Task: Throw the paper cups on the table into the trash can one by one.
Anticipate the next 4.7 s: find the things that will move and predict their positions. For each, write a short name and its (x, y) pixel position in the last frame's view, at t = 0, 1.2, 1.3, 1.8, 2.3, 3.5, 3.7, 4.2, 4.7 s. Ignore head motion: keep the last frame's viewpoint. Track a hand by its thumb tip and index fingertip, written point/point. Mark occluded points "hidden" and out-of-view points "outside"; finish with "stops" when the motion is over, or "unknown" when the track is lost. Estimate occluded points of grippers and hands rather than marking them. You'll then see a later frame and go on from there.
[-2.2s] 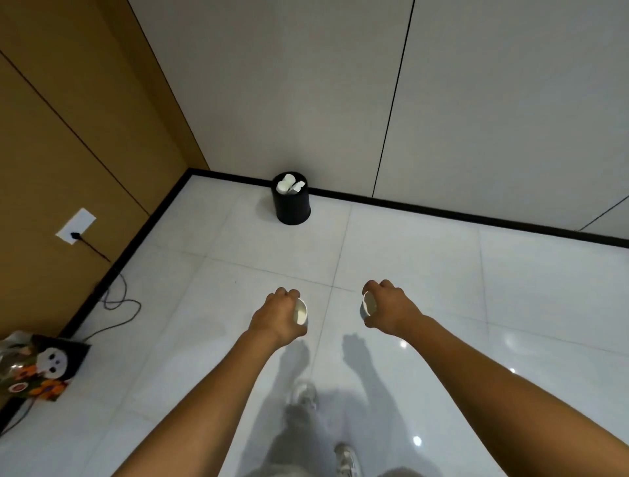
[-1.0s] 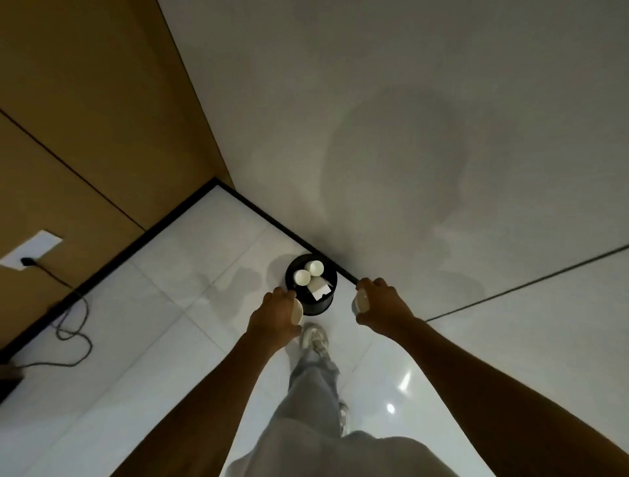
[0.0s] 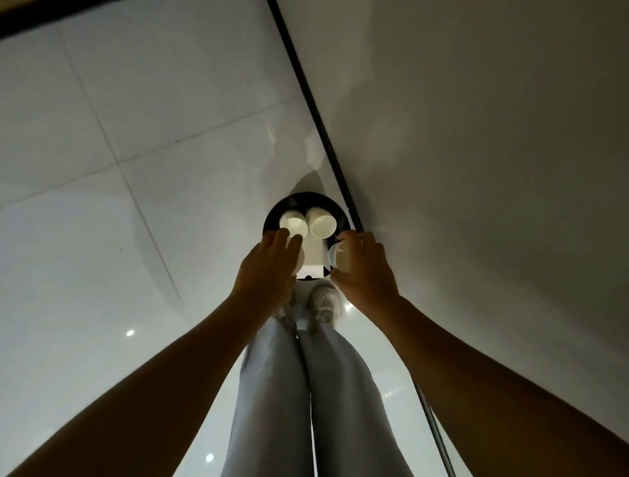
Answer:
white paper cup: (299, 258) (296, 226) (296, 226) (296, 226) (296, 226) hidden hidden hidden hidden
white paper cup: (337, 256) (318, 226) (318, 226) (318, 226) hidden hidden hidden hidden hidden
left hand: (297, 271)/(297, 234) (301, 245)/(300, 209) (294, 251)/(290, 218) (191, 413)/(167, 361) outside outside outside outside unknown
right hand: (329, 267)/(340, 233) (313, 241)/(314, 208) (320, 247)/(319, 215) (240, 384)/(200, 336) outside unknown

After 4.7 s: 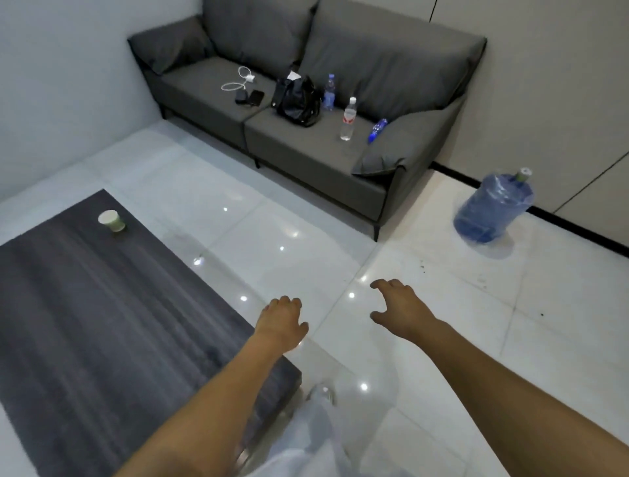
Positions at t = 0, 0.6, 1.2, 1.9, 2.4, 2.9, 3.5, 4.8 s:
white paper cup: (112, 220) (112, 220) (112, 220) (112, 220) (112, 222) (125, 230) (152, 259) outside
left hand: (306, 319)/(298, 305) (273, 186)/(263, 184) (190, 160)/(178, 167) (90, 187)/(80, 200) (99, 216)/(95, 227) (111, 227)/(111, 237) (172, 235)/(176, 251) outside
right hand: (374, 312)/(373, 283) (312, 175)/(304, 161) (217, 134)/(203, 128) (107, 162)/(92, 162) (104, 207)/(86, 212) (115, 218)/(101, 227) (148, 231)/(134, 252) outside

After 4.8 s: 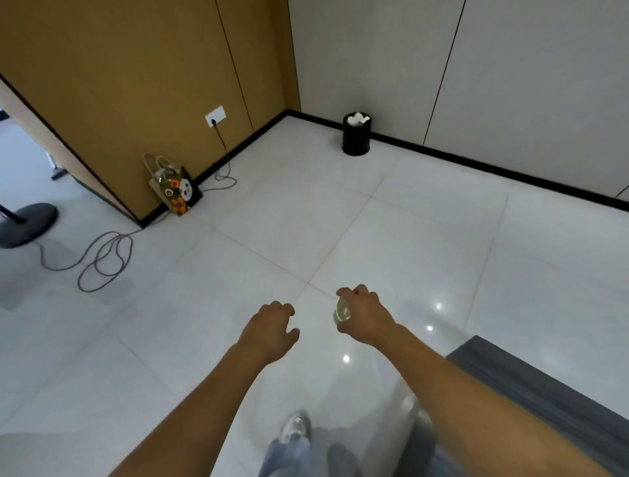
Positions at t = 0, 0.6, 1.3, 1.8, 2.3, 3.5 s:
white paper cup: (343, 311) (357, 180) (359, 95) (371, 67) (368, 63) (352, 128)
left hand: (299, 324)/(292, 306) (319, 162)/(317, 159) (331, 79)/(329, 80) (348, 53)/(345, 55) (343, 49)/(341, 52) (338, 114)/(336, 114)
right hand: (339, 324)/(339, 290) (350, 173)/(356, 158) (355, 84)/(358, 78) (367, 57)/(370, 52) (364, 51)/(368, 49) (349, 121)/(352, 117)

